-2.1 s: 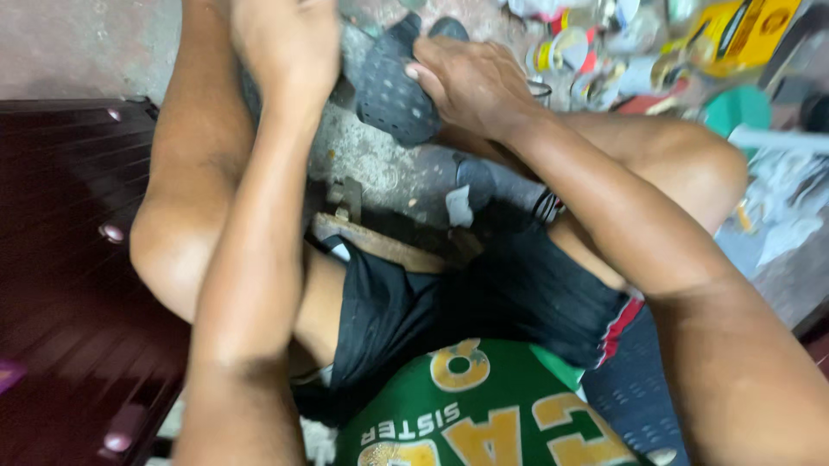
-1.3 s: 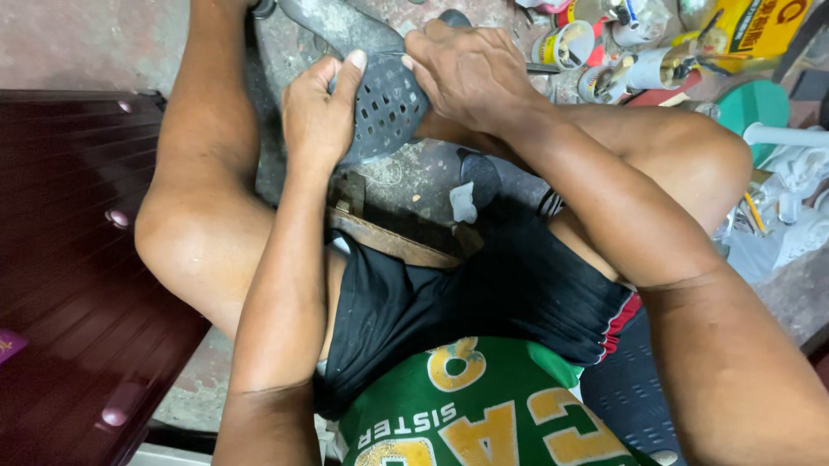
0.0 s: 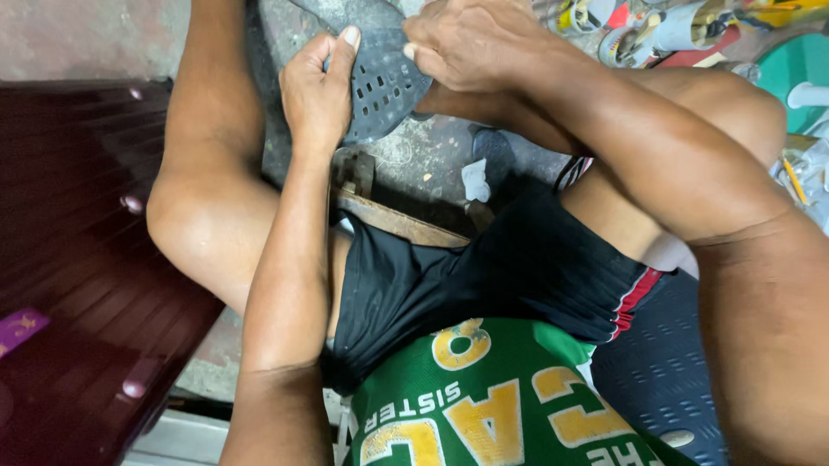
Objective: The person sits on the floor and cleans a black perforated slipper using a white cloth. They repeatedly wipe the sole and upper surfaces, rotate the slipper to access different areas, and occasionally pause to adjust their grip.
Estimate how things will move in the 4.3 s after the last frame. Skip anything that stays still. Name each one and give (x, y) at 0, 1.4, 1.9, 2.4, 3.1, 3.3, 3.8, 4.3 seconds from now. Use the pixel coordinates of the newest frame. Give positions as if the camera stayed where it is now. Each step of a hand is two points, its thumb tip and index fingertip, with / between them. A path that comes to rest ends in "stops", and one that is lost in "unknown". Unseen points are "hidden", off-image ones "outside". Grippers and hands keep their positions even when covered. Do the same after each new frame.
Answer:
black perforated slipper: (380, 80) (360, 46) (364, 70) (358, 49) (341, 0) stops
small white cloth: (475, 180) (475, 180) (475, 180) (475, 180) (475, 180) (475, 180) (489, 140) (507, 88)
left hand: (350, 38)/(340, 74) outside/(318, 15) unknown
right hand: (412, 55)/(417, 46) (418, 28)/(418, 17) (406, 57)/(408, 53) outside (523, 122)/(525, 127) (523, 114)/(531, 108) (453, 178)/(461, 171) (501, 93)/(510, 86)

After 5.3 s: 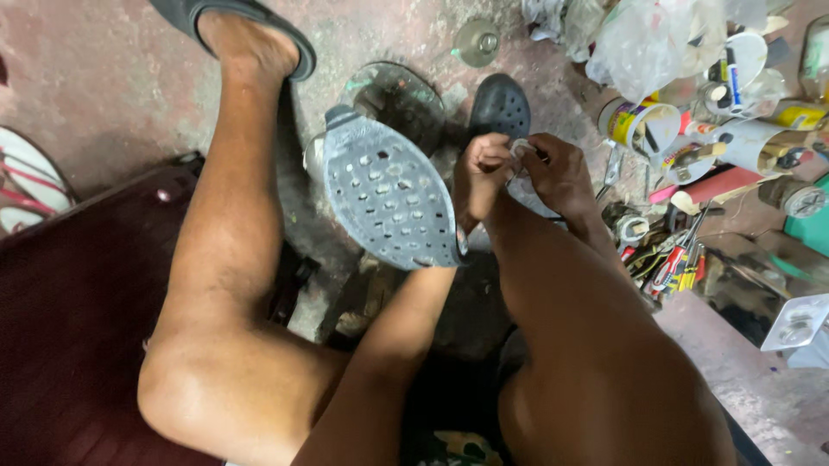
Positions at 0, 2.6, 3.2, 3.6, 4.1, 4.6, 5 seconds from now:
black perforated slipper: (389, 194) (389, 194) (389, 194) (389, 194) (396, 261) (394, 232) (387, 246)
small white cloth: (521, 155) hidden (537, 119) (562, 161) (751, 302) (417, 183) (421, 189)
right hand: (522, 154)/(523, 150) (549, 52)/(549, 51) (538, 104)/(533, 106) (570, 143)/(558, 139) (796, 299)/(772, 280) (419, 189)/(430, 175) (427, 183)/(429, 172)

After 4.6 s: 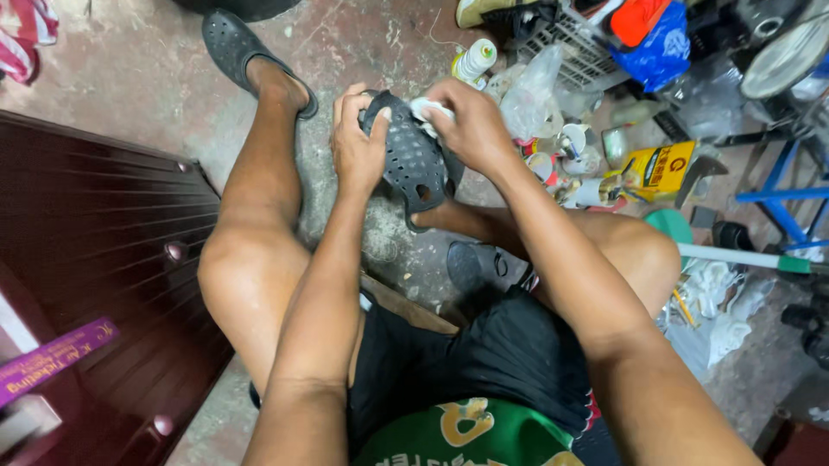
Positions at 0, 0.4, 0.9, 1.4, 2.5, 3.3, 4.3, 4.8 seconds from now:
black perforated slipper: (408, 153) (404, 162) (407, 161) (406, 154) (402, 155) (416, 142) (419, 151) (424, 157)
small white cloth: (429, 111) (424, 132) (417, 134) (419, 121) (583, 192) hidden hidden hidden
left hand: (382, 118)/(369, 109) (381, 116)/(368, 111) (389, 115)/(375, 112) (385, 117)/(372, 113) (368, 117)/(361, 115) (380, 100)/(377, 97) (414, 114)/(393, 117) (415, 113)/(398, 119)
right hand: (428, 118)/(434, 112) (426, 130)/(428, 122) (422, 144)/(428, 137) (418, 129)/(419, 126) (584, 205)/(587, 187) (485, 245)/(501, 237) (459, 156)/(472, 155) (451, 155)/(460, 151)

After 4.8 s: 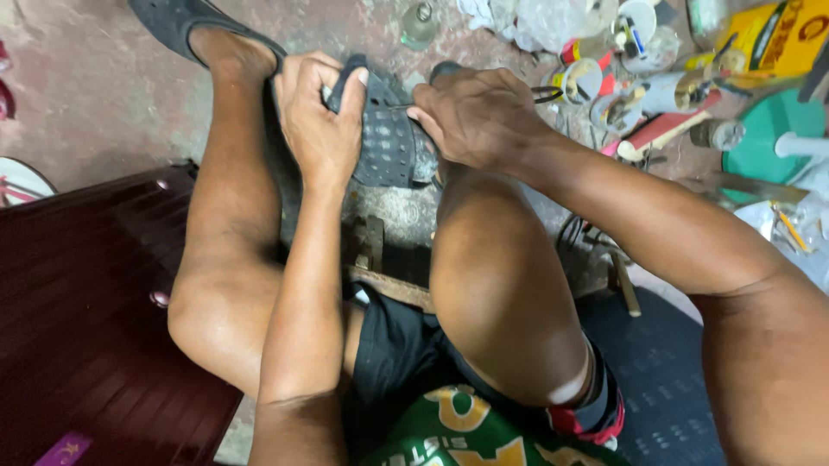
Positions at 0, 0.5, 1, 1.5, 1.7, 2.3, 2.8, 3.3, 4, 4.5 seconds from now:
black perforated slipper: (382, 132) (381, 136) (380, 133) (380, 129) (386, 120) (381, 130) (379, 124) (384, 125) (384, 130) (379, 114)
metal scissors: (408, 106) (415, 115) (423, 123) (546, 77) (556, 75) (403, 111) (387, 89) (397, 97) hidden hidden
left hand: (361, 71)/(338, 87) (358, 71)/(337, 90) (353, 73)/(334, 91) (355, 65)/(336, 84) (356, 66)/(334, 87) (368, 63)/(346, 84) (359, 60)/(348, 73) (366, 65)/(348, 80) (371, 72)/(355, 84) (348, 52)/(335, 70)
right hand: (420, 118)/(434, 108) (418, 117)/(432, 108) (429, 123)/(437, 112) (421, 117)/(436, 108) (422, 127)/(431, 114) (418, 120)/(433, 108) (403, 104)/(414, 92) (408, 103)/(420, 84) (408, 96)/(413, 79) (430, 118)/(442, 108)

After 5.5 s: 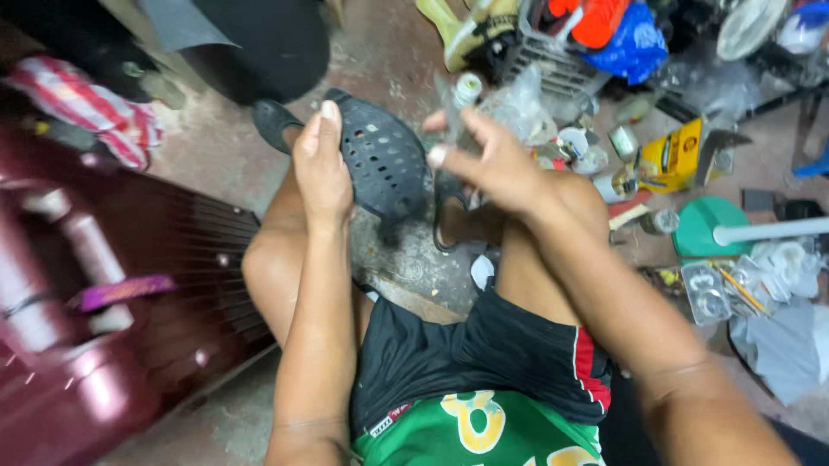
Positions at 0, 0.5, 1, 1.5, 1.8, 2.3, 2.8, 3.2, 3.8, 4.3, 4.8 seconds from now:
black perforated slipper: (378, 155) (368, 182) (369, 197) (373, 202) (369, 216) (382, 201) (382, 200) (387, 165) (403, 162) (405, 163) (404, 169)
metal scissors: (449, 114) (443, 158) (442, 174) (441, 186) (433, 196) (501, 153) (587, 100) (533, 103) (431, 158) (435, 166) (433, 157)
left hand: (326, 106)/(347, 124) (306, 185)/(363, 137) (298, 191)/(350, 139) (348, 207)/(356, 182) (364, 215)/(359, 198) (361, 198)/(363, 181) (373, 199)/(377, 193) (380, 165)/(381, 162) (395, 142)/(352, 137) (403, 138)/(366, 147) (402, 137)/(364, 142)
right hand: (437, 153)/(437, 130) (417, 191)/(426, 188) (420, 198)/(423, 197) (422, 206)/(429, 216) (427, 228)/(427, 211) (428, 184)/(429, 177) (595, 121)/(574, 143) (535, 108)/(530, 131) (439, 164)/(451, 160) (441, 173)/(454, 169) (435, 166)/(447, 162)

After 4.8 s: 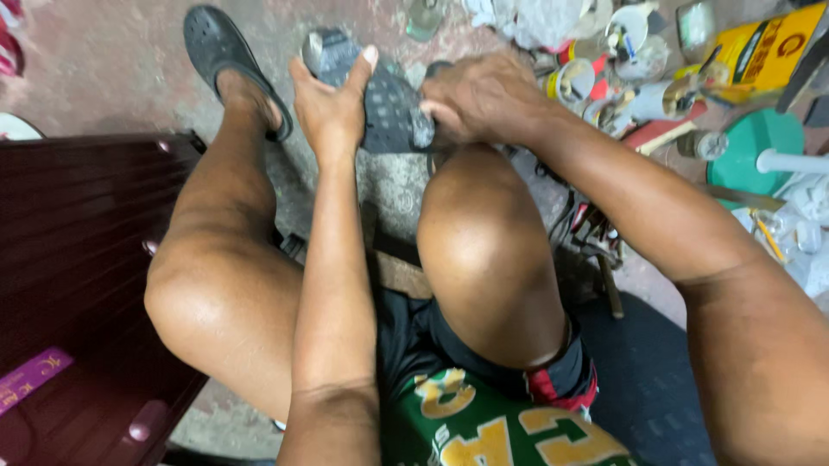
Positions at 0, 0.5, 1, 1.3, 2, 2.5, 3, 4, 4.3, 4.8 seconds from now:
metal scissors: (420, 91) (416, 77) (413, 62) (430, 89) (412, 84) (419, 79) (426, 74) (561, 62) (562, 59) hidden
left hand: (371, 53)/(315, 57) (375, 41)/(321, 45) (373, 44)/(319, 46) (374, 42)/(315, 46) (370, 41)/(316, 42) (373, 44)/(313, 40) (373, 41)/(318, 42) (373, 46)/(311, 39) (370, 47)/(318, 45) (357, 49)/(305, 61)
right hand: (424, 107)/(441, 98) (433, 99)/(452, 88) (427, 80)/(444, 67) (437, 91)/(451, 75) (442, 91)/(457, 77) (445, 106)/(456, 94) (444, 98)/(455, 87) (439, 86)/(461, 80) (441, 88)/(456, 80) (464, 77)/(467, 72)

